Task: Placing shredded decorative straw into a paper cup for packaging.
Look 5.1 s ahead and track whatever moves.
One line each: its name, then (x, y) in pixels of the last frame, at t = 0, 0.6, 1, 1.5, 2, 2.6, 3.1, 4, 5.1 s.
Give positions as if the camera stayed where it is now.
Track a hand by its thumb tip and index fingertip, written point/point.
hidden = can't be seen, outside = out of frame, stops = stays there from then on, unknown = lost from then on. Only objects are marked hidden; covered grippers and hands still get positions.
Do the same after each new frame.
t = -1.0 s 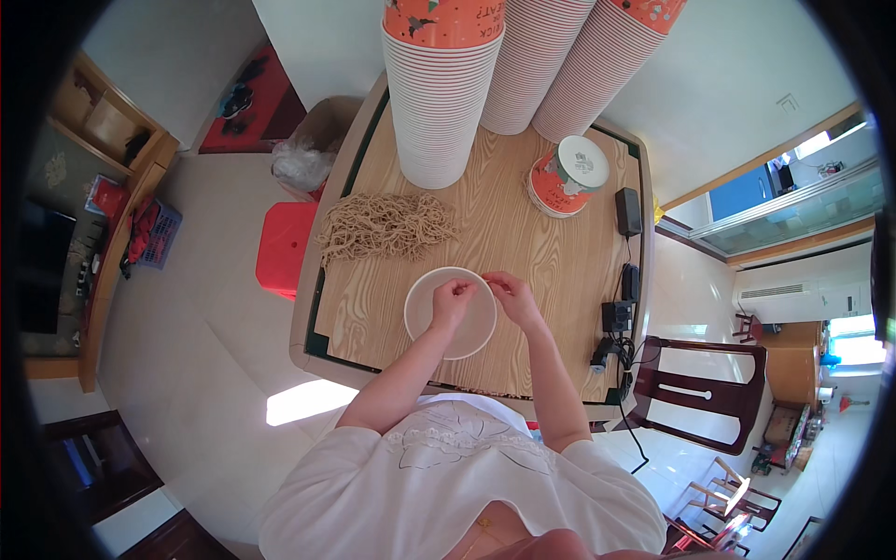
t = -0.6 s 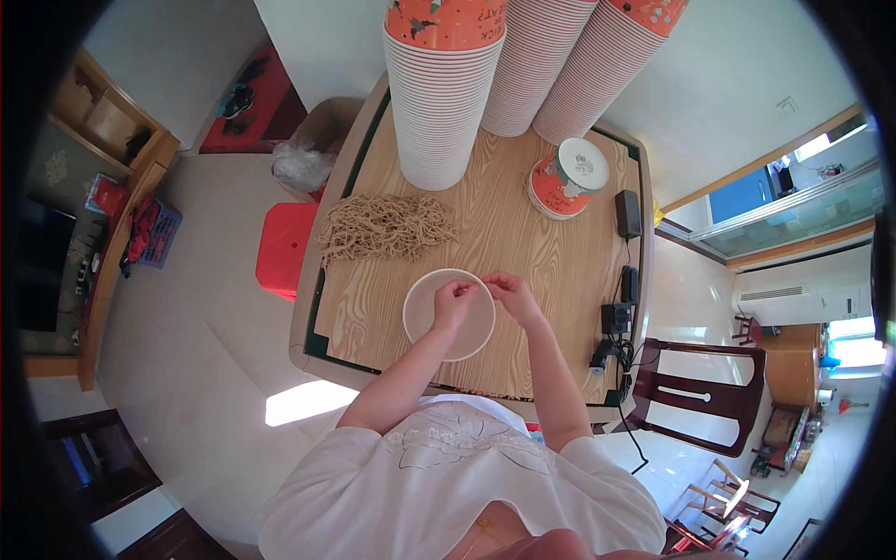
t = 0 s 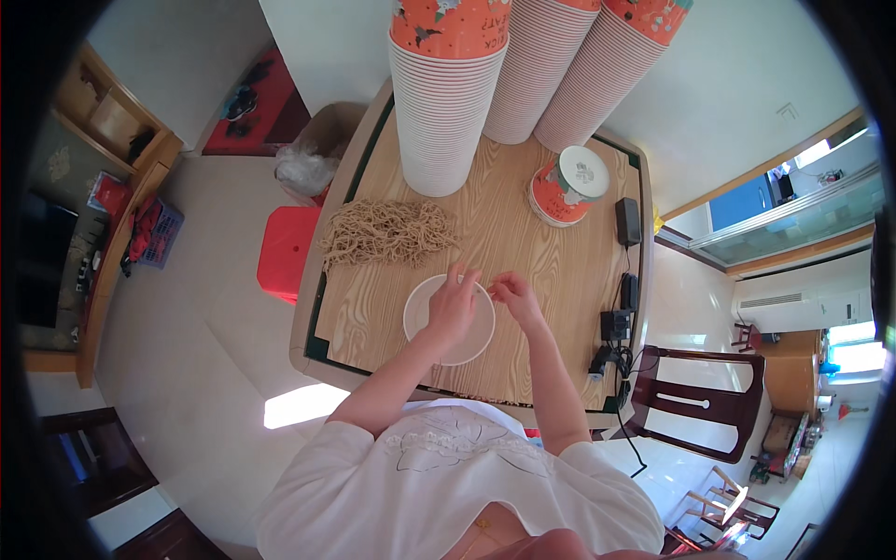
left hand: (471, 298)/(473, 277) (470, 306)/(466, 303) (461, 301)/(459, 299) (466, 288)/(468, 282) (461, 294)/(467, 282) (486, 318)/(487, 294) (474, 301)/(471, 299) (477, 302)/(475, 300) (476, 304)/(478, 303)
right hand: (496, 284)/(493, 281) (486, 294)/(484, 284) (489, 302)/(488, 299) (477, 308)/(477, 293) (480, 302)/(476, 299) (492, 305)/(487, 306) (503, 293)/(501, 289) (487, 302)/(489, 298) (489, 303)/(489, 296)

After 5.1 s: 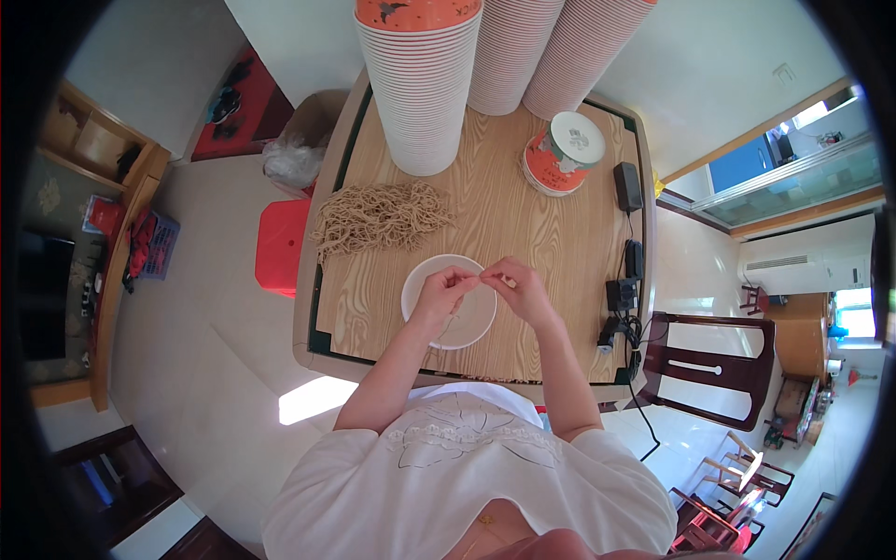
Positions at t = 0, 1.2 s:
right hand: (488, 282)/(487, 274) (495, 263)/(489, 265)

